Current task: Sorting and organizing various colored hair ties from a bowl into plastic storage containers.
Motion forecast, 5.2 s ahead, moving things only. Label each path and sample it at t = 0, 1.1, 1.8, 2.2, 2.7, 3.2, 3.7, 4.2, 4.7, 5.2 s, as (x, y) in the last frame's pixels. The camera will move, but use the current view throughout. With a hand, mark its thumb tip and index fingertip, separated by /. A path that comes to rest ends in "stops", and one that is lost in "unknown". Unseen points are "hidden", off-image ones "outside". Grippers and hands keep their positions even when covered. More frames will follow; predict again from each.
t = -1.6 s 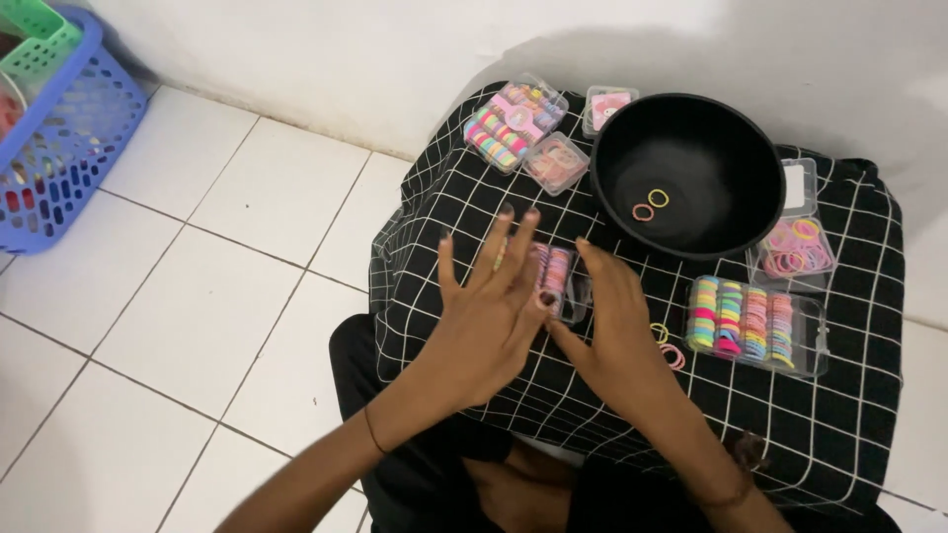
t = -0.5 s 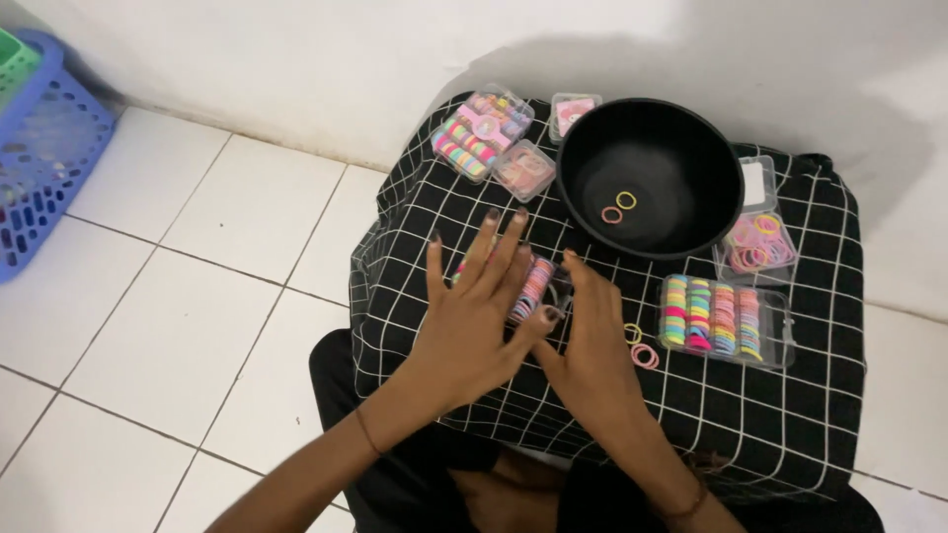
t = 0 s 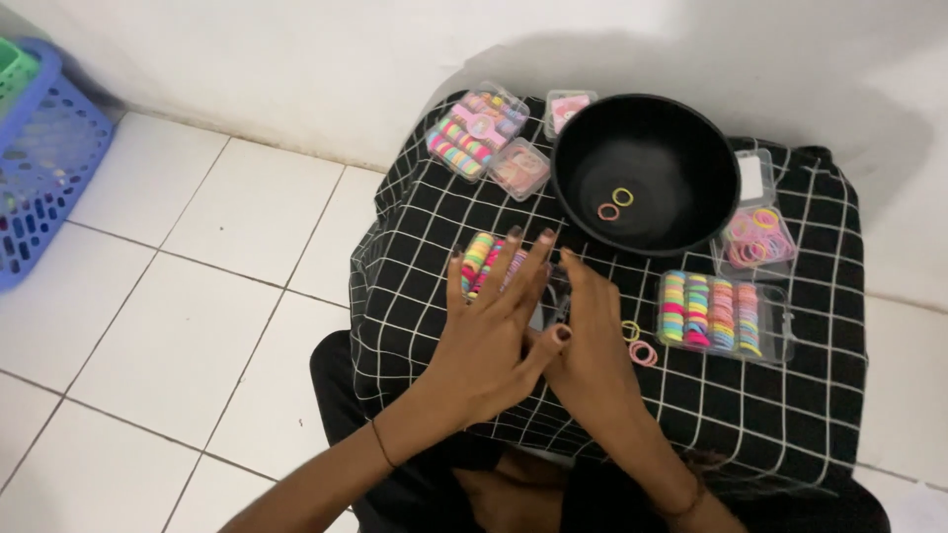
clear box of pastel hair ties in rows: (723, 317) (761, 307) (688, 328) (676, 321) (677, 319) (676, 319) (679, 321) (684, 322) (693, 323) (685, 325)
bunch of loose colorful hair ties: (637, 345) (621, 335) (565, 286) stops
yellow hair tie: hidden hidden hidden hidden hidden hidden hidden hidden (686, 361) (723, 356)
left hand: (566, 330)/(553, 261) (640, 433)/(664, 382) (645, 358)/(652, 289) (751, 403)/(724, 307) (755, 406)/(725, 304) (747, 395)/(732, 301) (767, 415)/(730, 299) (711, 412)/(706, 354) (655, 385)/(690, 337) (659, 375)/(678, 373)
right hand: (524, 323)/(562, 254) (763, 370)/(845, 278) (682, 373)/(749, 309) (687, 378)/(742, 310) (689, 377)/(743, 308) (687, 376)/(745, 307) (688, 379)/(745, 308) (677, 371)/(744, 305) (694, 364)/(699, 356) (742, 355)/(747, 348)

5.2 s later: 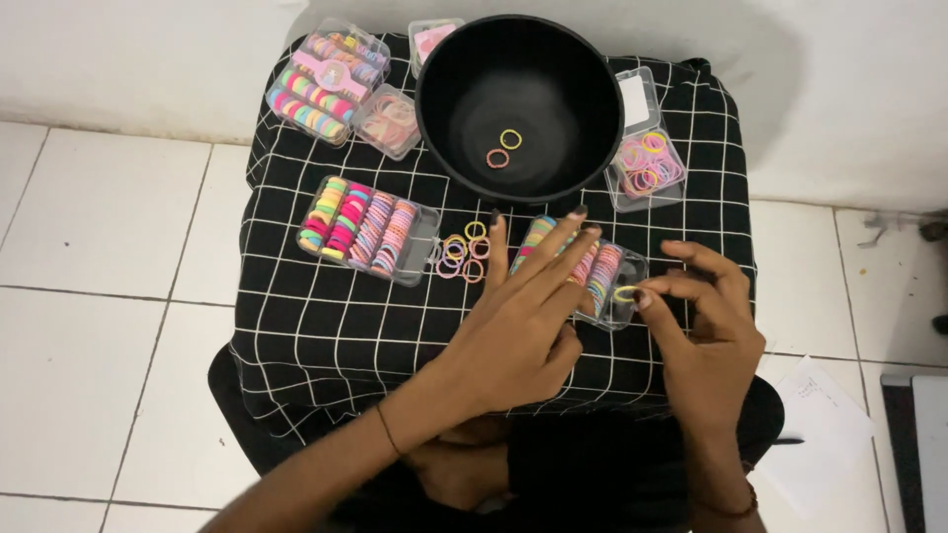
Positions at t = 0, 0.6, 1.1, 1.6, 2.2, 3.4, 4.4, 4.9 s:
yellow hair tie: (625, 295) (627, 289) (626, 293) (596, 304) (593, 311) (596, 308) (596, 308) hidden
left hand: (563, 329)/(581, 323) (553, 313)/(585, 310) (566, 300)/(590, 290) (566, 305)/(598, 284) (566, 302)/(600, 278) (599, 281)/(601, 263) (591, 321)/(592, 292) (591, 326)/(594, 294)
right hand: (643, 290)/(646, 283) (644, 285)/(647, 279) (640, 288)/(646, 283) (605, 300)/(609, 295) (642, 295)/(628, 291) (647, 290)/(640, 281) (652, 288)/(641, 279) (655, 289)/(644, 279)

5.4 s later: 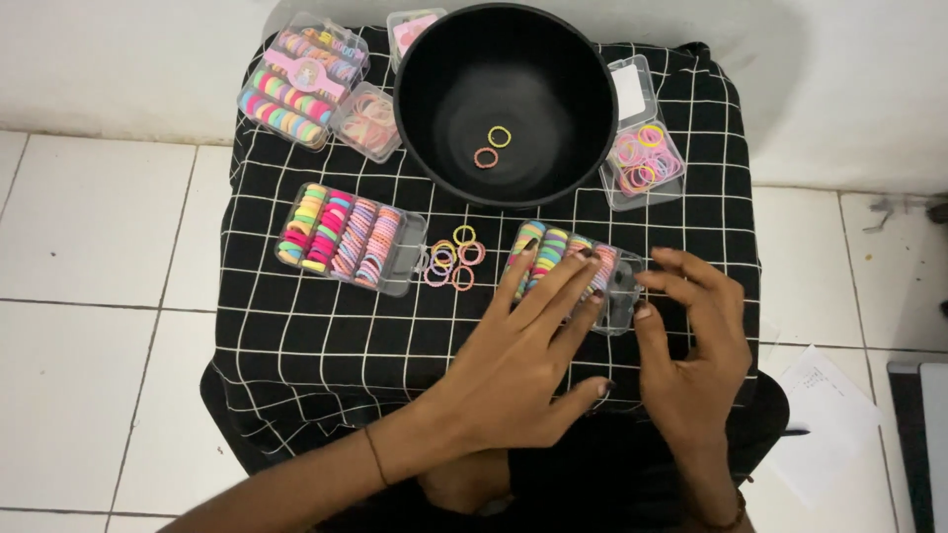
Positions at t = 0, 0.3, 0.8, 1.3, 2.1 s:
left hand: (610, 387)/(601, 299) (592, 398)/(607, 264) (608, 384)/(616, 249) (614, 386)/(616, 257) (279, 454)/(201, 401)
right hand: (650, 297)/(644, 279) (651, 339)/(642, 263) (649, 345)/(647, 250) (649, 342)/(646, 252) (544, 326)/(583, 257)

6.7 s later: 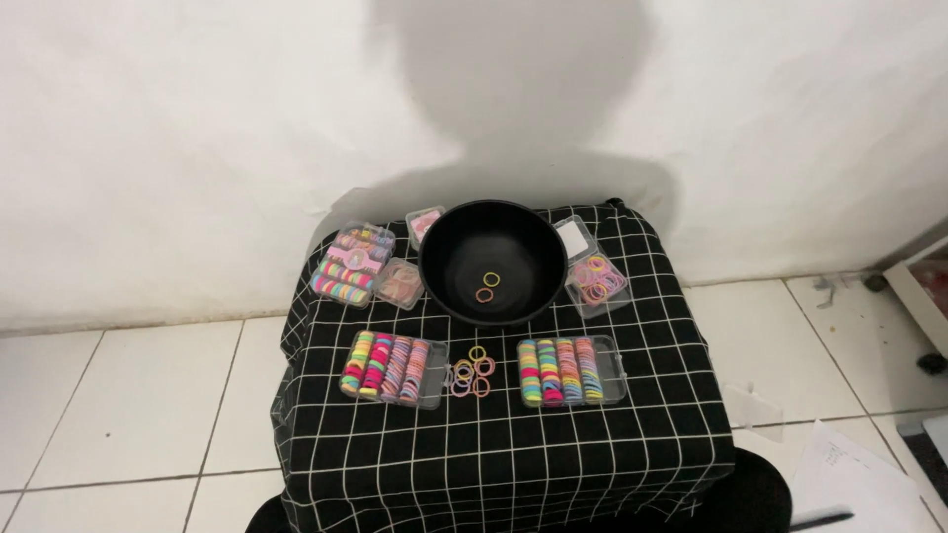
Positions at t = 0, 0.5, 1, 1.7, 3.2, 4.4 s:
thin blue stick tool: hidden hidden hidden (666, 341) (673, 322) (673, 322)

